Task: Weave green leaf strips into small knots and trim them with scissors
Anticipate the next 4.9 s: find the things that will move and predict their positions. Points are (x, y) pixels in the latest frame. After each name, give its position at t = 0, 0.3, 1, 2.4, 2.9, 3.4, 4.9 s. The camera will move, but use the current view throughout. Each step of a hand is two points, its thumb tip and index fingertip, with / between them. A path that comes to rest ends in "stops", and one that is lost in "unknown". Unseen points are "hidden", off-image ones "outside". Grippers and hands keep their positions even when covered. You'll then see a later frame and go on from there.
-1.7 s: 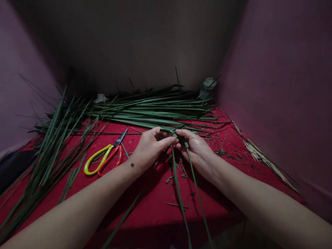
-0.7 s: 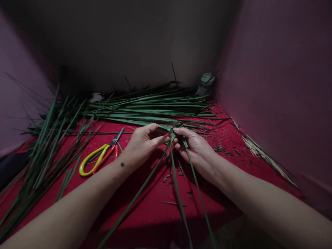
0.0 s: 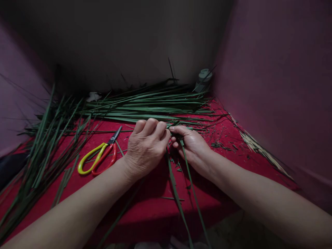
knotted green leaf strip: (171, 133) (170, 133) (166, 129) (162, 135) (162, 135) (164, 136) (165, 133)
left hand: (170, 134)/(166, 135) (167, 132)/(164, 132) (157, 126)/(156, 128) (162, 138)/(162, 134) (161, 138)/(162, 134) (161, 140)/(163, 136) (167, 137)/(164, 130)
right hand: (170, 129)/(174, 128) (170, 128)/(174, 128) (166, 130)/(166, 128) (162, 135)/(165, 135) (163, 131)/(163, 128) (163, 131)/(166, 135) (163, 132)/(168, 135)

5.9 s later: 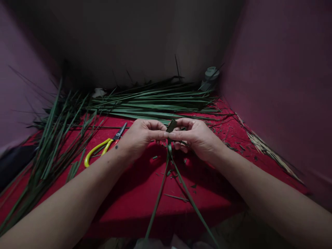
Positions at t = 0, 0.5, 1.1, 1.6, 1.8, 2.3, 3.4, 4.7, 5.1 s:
knotted green leaf strip: (170, 131) (171, 137) (173, 137) (173, 136) (173, 137) (177, 133) (174, 130) (172, 143) (172, 143)
left hand: (170, 134)/(168, 136) (172, 138)/(170, 137) (171, 137)/(169, 140) (174, 135)/(170, 140) (173, 136)/(170, 140) (175, 145)/(176, 135) unknown
right hand: (169, 134)/(170, 128) (168, 134)/(171, 140) (169, 130)/(171, 136) (171, 133)/(174, 136) (171, 134)/(174, 137) (178, 127)/(184, 128) (174, 130)/(177, 130) (170, 144)/(175, 141) (172, 151)/(176, 147)

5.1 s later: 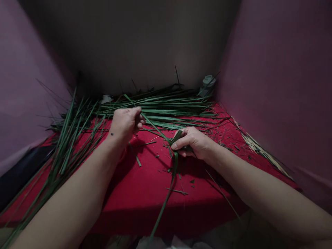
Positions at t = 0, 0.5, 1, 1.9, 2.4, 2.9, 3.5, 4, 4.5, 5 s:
knotted green leaf strip: (172, 142) (174, 140) (176, 139) (179, 128) (176, 131) (176, 127) (175, 128) (173, 130) (174, 130) (178, 126)
left hand: (141, 109)/(141, 116) (164, 129)/(166, 130) (154, 120)/(156, 118) (170, 132)/(169, 133) (177, 132)/(175, 138) (175, 128)/(172, 134) (172, 126)/(169, 135) (166, 134)/(171, 136) (168, 136)/(171, 139) (174, 130)/(170, 135)
right hand: (173, 149)/(176, 146) (173, 145)/(178, 142) (174, 145)/(179, 141) (177, 135)/(177, 131) (175, 134)/(178, 135) (176, 132)/(179, 133) (177, 130)/(178, 133) (177, 131)/(178, 132) (176, 132)/(173, 126) (180, 129)/(180, 124)

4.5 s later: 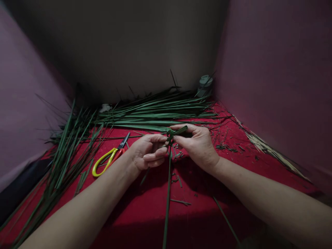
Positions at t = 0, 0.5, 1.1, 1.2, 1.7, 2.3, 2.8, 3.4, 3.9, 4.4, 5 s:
knotted green leaf strip: (171, 133) (176, 129) (175, 130) (177, 128) (179, 126) (173, 133) (173, 133) (174, 133) (175, 132) (172, 135) (172, 135)
left hand: (166, 140)/(168, 143) (171, 134)/(168, 139) (172, 135)/(171, 141) (172, 137)/(171, 142) (170, 135)/(172, 130) (171, 135)/(173, 127) (175, 134)/(176, 131) (173, 140)/(173, 138) (173, 145)/(170, 146) (173, 138)/(171, 142) (174, 141)/(172, 145)
right hand: (174, 136)/(170, 130) (178, 132)/(178, 126) (178, 132)/(178, 126) (180, 131)/(179, 126) (180, 131)/(181, 125) (175, 137)/(174, 131) (175, 137)/(174, 132) (175, 137)/(175, 130) (177, 134)/(178, 129) (174, 138)/(175, 133) (174, 138)/(174, 134)

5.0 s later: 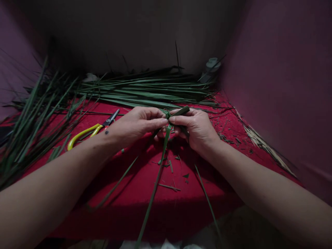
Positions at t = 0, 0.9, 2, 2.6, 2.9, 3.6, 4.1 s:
knotted green leaf strip: (169, 116) (168, 116) (166, 119) (167, 120) (168, 119) (162, 122) (166, 122)
left hand: (170, 123)/(167, 128) (170, 121)/(168, 128) (166, 118)/(164, 125) (167, 131)/(166, 132) (168, 124)/(168, 123) (164, 119)/(161, 122) (167, 126)/(165, 122)
right hand: (170, 120)/(171, 115) (169, 119)/(172, 115) (166, 119)/(170, 120) (165, 119)/(169, 121) (166, 117)/(170, 119) (161, 126)/(166, 122) (166, 123)/(170, 124)

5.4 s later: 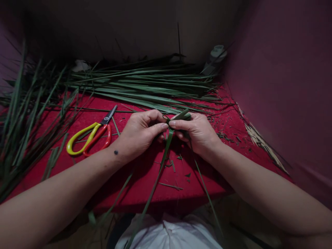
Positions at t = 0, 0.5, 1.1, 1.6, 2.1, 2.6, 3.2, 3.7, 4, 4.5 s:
knotted green leaf strip: (170, 123) (171, 122) (168, 122) (171, 126) (171, 125) (172, 121) (170, 122) (169, 130) (170, 132) (168, 141)
left hand: (171, 127)/(169, 126) (171, 126)/(168, 129) (170, 123)/(164, 133) (172, 131)/(169, 134) (173, 129)/(168, 132) (172, 123)/(168, 128) stops
right hand: (169, 123)/(175, 124) (170, 122)/(175, 123) (169, 123)/(173, 123) (170, 123)/(174, 122) (172, 121)/(176, 119) (174, 117)/(177, 117) (172, 122)/(176, 119) (170, 133)/(175, 129) (170, 137)/(175, 134) (169, 146)/(171, 142)

